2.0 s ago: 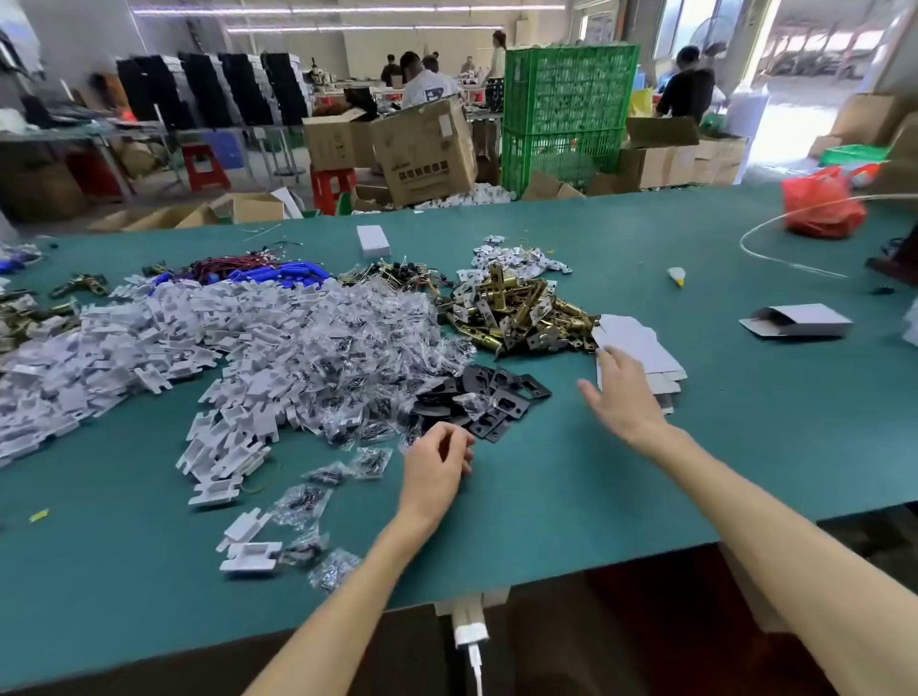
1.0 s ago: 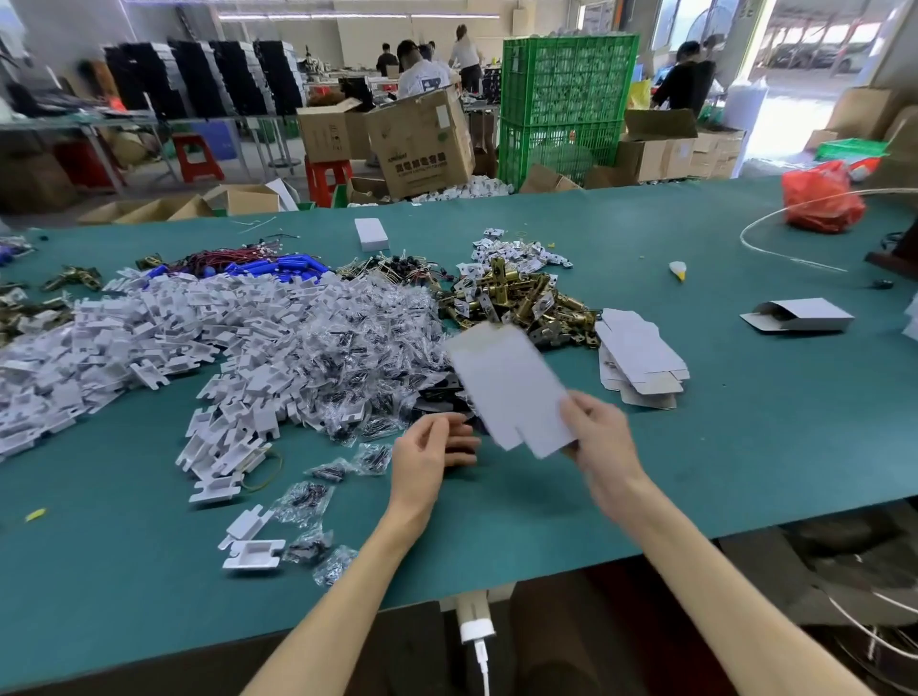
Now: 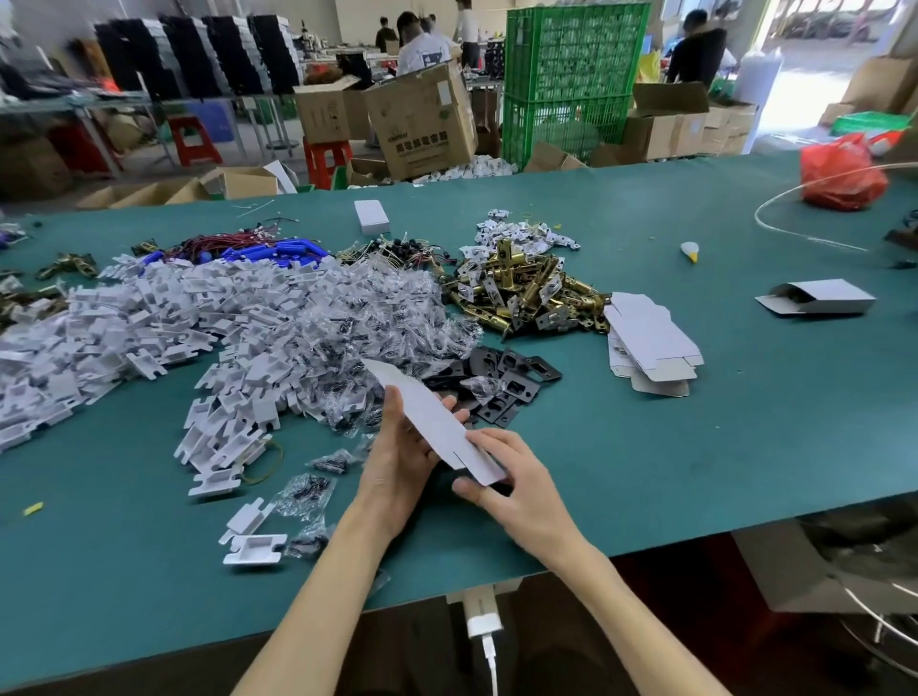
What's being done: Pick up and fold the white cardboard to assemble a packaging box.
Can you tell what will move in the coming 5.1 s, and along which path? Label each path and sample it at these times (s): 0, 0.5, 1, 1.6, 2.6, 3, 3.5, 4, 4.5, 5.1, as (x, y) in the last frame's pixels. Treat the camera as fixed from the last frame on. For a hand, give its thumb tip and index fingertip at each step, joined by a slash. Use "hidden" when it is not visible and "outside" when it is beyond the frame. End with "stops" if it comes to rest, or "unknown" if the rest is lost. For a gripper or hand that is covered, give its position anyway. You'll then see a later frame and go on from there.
white cardboard box: (435, 422) (487, 406) (490, 410) (472, 421) (471, 431) (480, 444) (495, 468) (495, 464) (504, 458) (487, 470)
left hand: (404, 392)/(437, 393) (446, 391)/(458, 401) (441, 394)/(483, 393) (463, 406)/(492, 395) (455, 416)/(483, 403) (477, 418)/(482, 415) (510, 429)/(497, 424) (476, 424)/(492, 431) (491, 439)/(494, 435) (484, 431)/(465, 383)
right hand: (453, 482)/(466, 433) (502, 439)/(487, 461) (511, 454)/(504, 420) (512, 452)/(495, 424) (501, 453)/(496, 434) (515, 460)/(507, 420) (497, 445)/(497, 436) (515, 436)/(509, 425) (526, 438)/(525, 427) (515, 429)/(524, 393)

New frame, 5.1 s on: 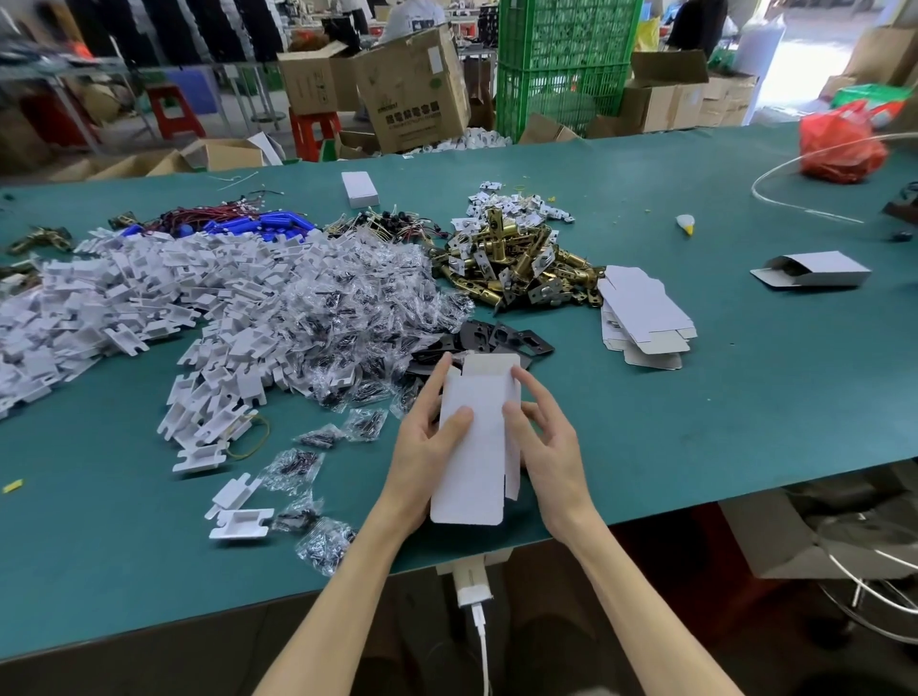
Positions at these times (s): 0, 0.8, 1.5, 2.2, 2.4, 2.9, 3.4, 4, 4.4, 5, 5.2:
white cardboard box: (476, 442) (481, 481) (481, 482) (488, 484) (491, 486) (488, 482) (493, 490) (492, 510) (488, 512) (502, 505) (500, 494)
left hand: (473, 403)/(454, 355) (475, 414)/(481, 413) (473, 411)/(479, 413) (472, 414)/(484, 414) (476, 415)/(489, 410) (476, 412)/(463, 382) (470, 402)/(474, 417) (478, 415)/(484, 425) (478, 421)/(482, 422) (480, 416)/(464, 426) (468, 409)/(455, 421)
right hand: (504, 401)/(514, 365) (510, 413)/(506, 409) (507, 417)/(503, 417) (509, 412)/(499, 418) (513, 411)/(496, 415) (508, 408)/(519, 377) (506, 407)/(504, 406) (498, 412)/(494, 427) (495, 419)/(493, 420) (483, 424)/(502, 413) (492, 424)/(498, 417)

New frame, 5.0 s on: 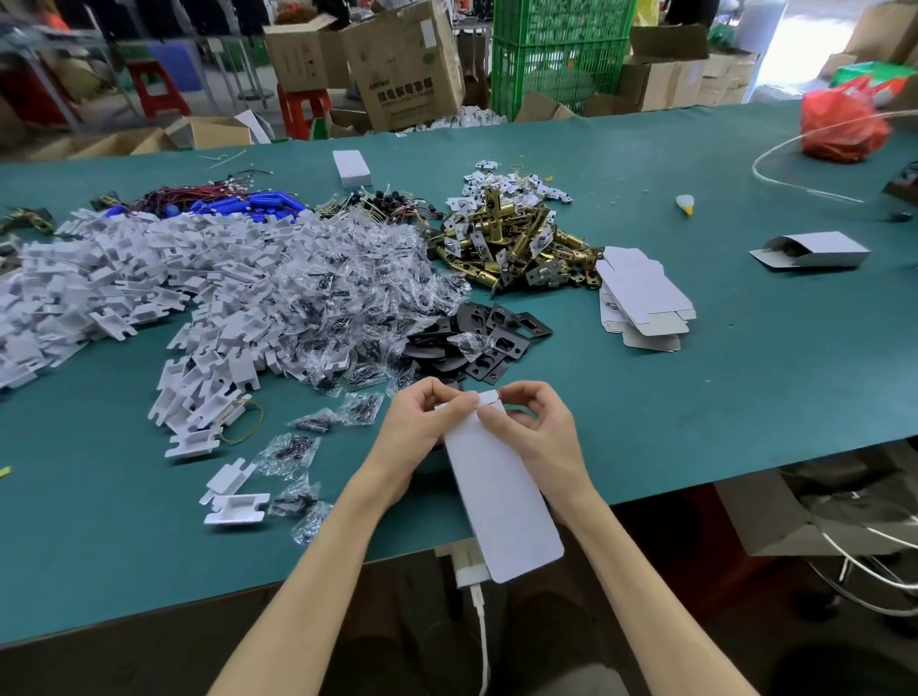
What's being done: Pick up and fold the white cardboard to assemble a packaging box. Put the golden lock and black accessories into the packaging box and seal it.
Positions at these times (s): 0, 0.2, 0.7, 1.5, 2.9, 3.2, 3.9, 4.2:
white cardboard box: (501, 488) (498, 476) (500, 482) (503, 482) (450, 367) (470, 375) (471, 370) (466, 366)
golden lock latch: hidden hidden hidden hidden hidden hidden (517, 237) (499, 214)
left hand: (478, 399)/(462, 409) (465, 392)/(453, 404) (476, 395)/(473, 397) (480, 402)/(483, 402) (468, 407)/(452, 380) (471, 419)/(460, 389) (475, 412)/(464, 386) (473, 411)/(462, 386)
right hand: (481, 407)/(500, 396) (490, 407)/(496, 400) (489, 413)/(494, 411) (499, 412)/(500, 393) (501, 406)/(490, 395) (524, 341)/(516, 334) (519, 221)/(526, 212) (512, 219)/(506, 195)

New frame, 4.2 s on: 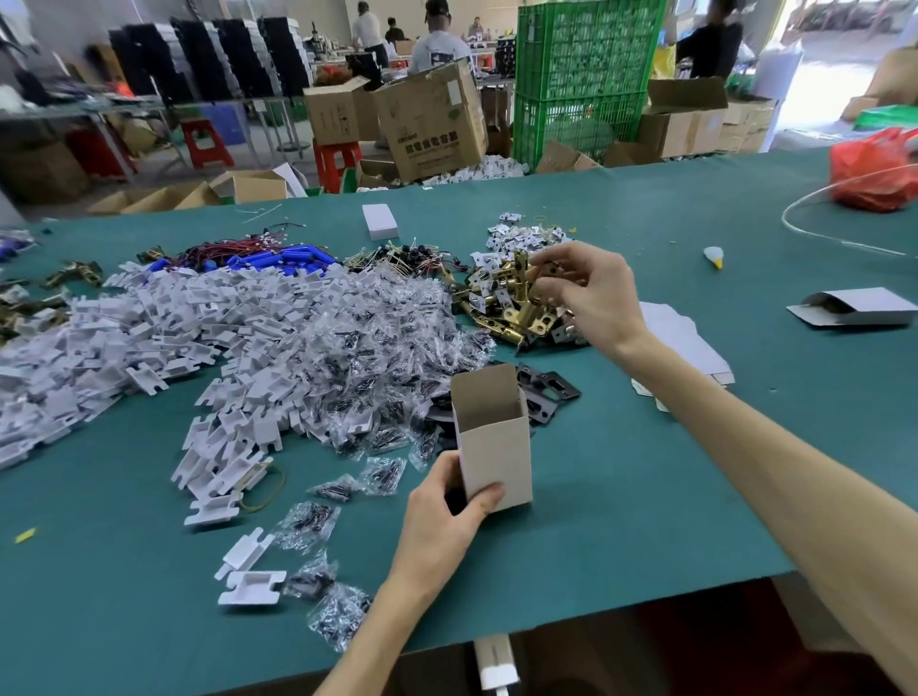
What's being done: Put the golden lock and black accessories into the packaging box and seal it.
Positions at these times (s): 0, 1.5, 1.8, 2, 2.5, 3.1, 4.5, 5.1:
white cardboard box: (492, 438) hidden hidden hidden (500, 491) (489, 452) hidden hidden
white plastic insert: (212, 512) (212, 512) (212, 512) (249, 468) (369, 425) (504, 417) hidden hidden
yellow rubber band: (264, 488) hidden hidden hidden (359, 445) (498, 443) hidden (326, 480)
right hand: (540, 287)/(534, 264) (263, 476)/(229, 439) (270, 502)/(223, 481) (290, 485)/(265, 491) (371, 408)/(357, 394) (505, 396)/(501, 394) (322, 437)/(322, 444) (317, 434)/(323, 436)

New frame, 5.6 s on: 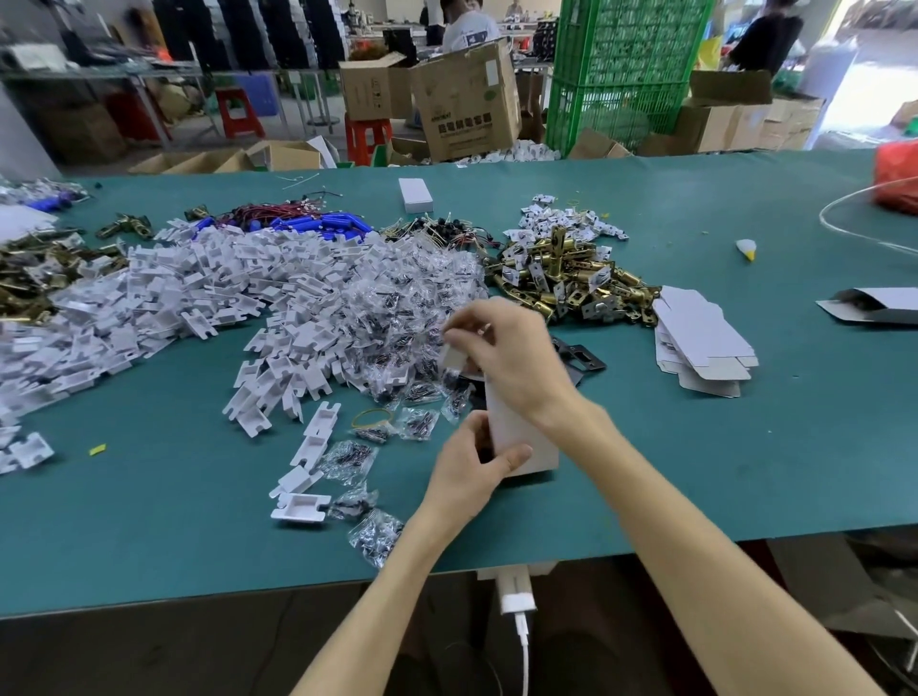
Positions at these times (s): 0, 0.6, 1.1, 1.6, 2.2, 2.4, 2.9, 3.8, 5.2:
white cardboard box: (522, 431) (522, 409) (523, 409) (524, 409) (533, 396) (533, 401) (550, 413) (545, 415) (530, 399)
white plastic insert: (455, 356) (535, 360) hidden hidden hidden hidden hidden hidden hidden
left hand: (527, 447)/(510, 423) (525, 444)/(507, 414) (527, 444)/(509, 415) (530, 446)/(510, 419) (496, 454)/(490, 431) (485, 457)/(483, 433) (496, 459)/(495, 445) (513, 458)/(510, 428) (489, 452)/(491, 423)
right hand: (451, 333)/(449, 334) (530, 342)/(525, 339) (537, 360)/(528, 367) (536, 352)/(532, 360) (421, 426)/(423, 409) (411, 429)/(424, 421) (446, 420)/(457, 399) (450, 430)/(454, 398) (429, 425)/(428, 432)

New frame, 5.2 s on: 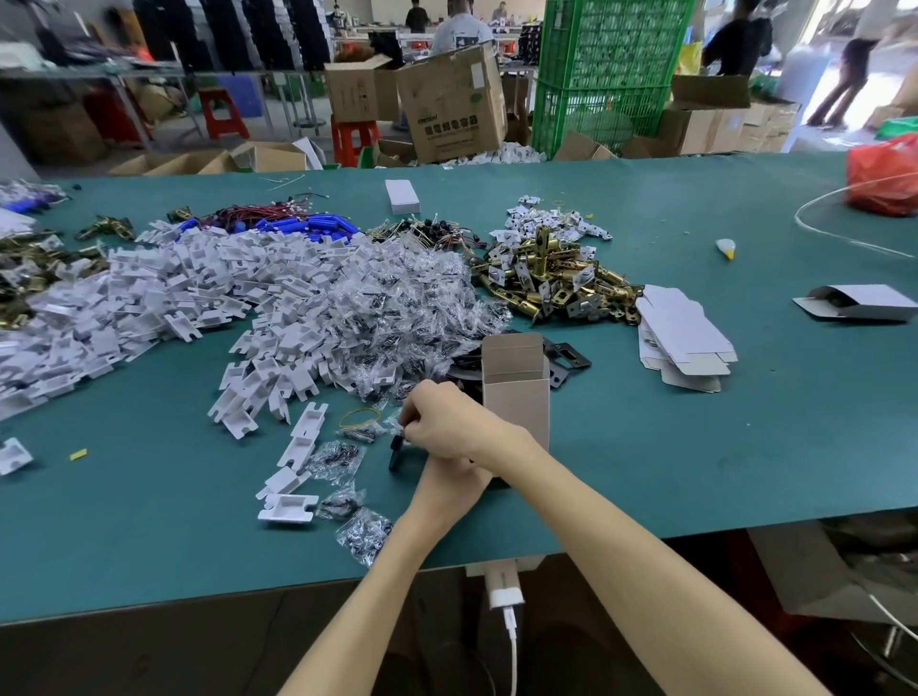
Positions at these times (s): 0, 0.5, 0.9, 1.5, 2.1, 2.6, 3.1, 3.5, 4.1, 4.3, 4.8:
white cardboard box: (516, 396) (518, 399) (516, 402) (512, 408) (516, 414) (514, 415) (512, 415) (512, 415) (512, 417) (514, 461) (512, 402)
black strike plate: (397, 448) (393, 431) (390, 399) (523, 322) (517, 366) hidden hidden hidden hidden hidden hidden
left hand: (476, 449)/(478, 421) (472, 463)/(466, 444) unknown
right hand: (416, 424)/(416, 431) (397, 416)/(401, 415) (405, 384)/(400, 384) (526, 318)/(537, 291) (525, 359)/(507, 352) (518, 359)/(490, 374) (500, 366)/(500, 374) (504, 364)/(496, 369) (496, 336)/(488, 337) (443, 360)/(436, 351) (417, 420)/(410, 406)

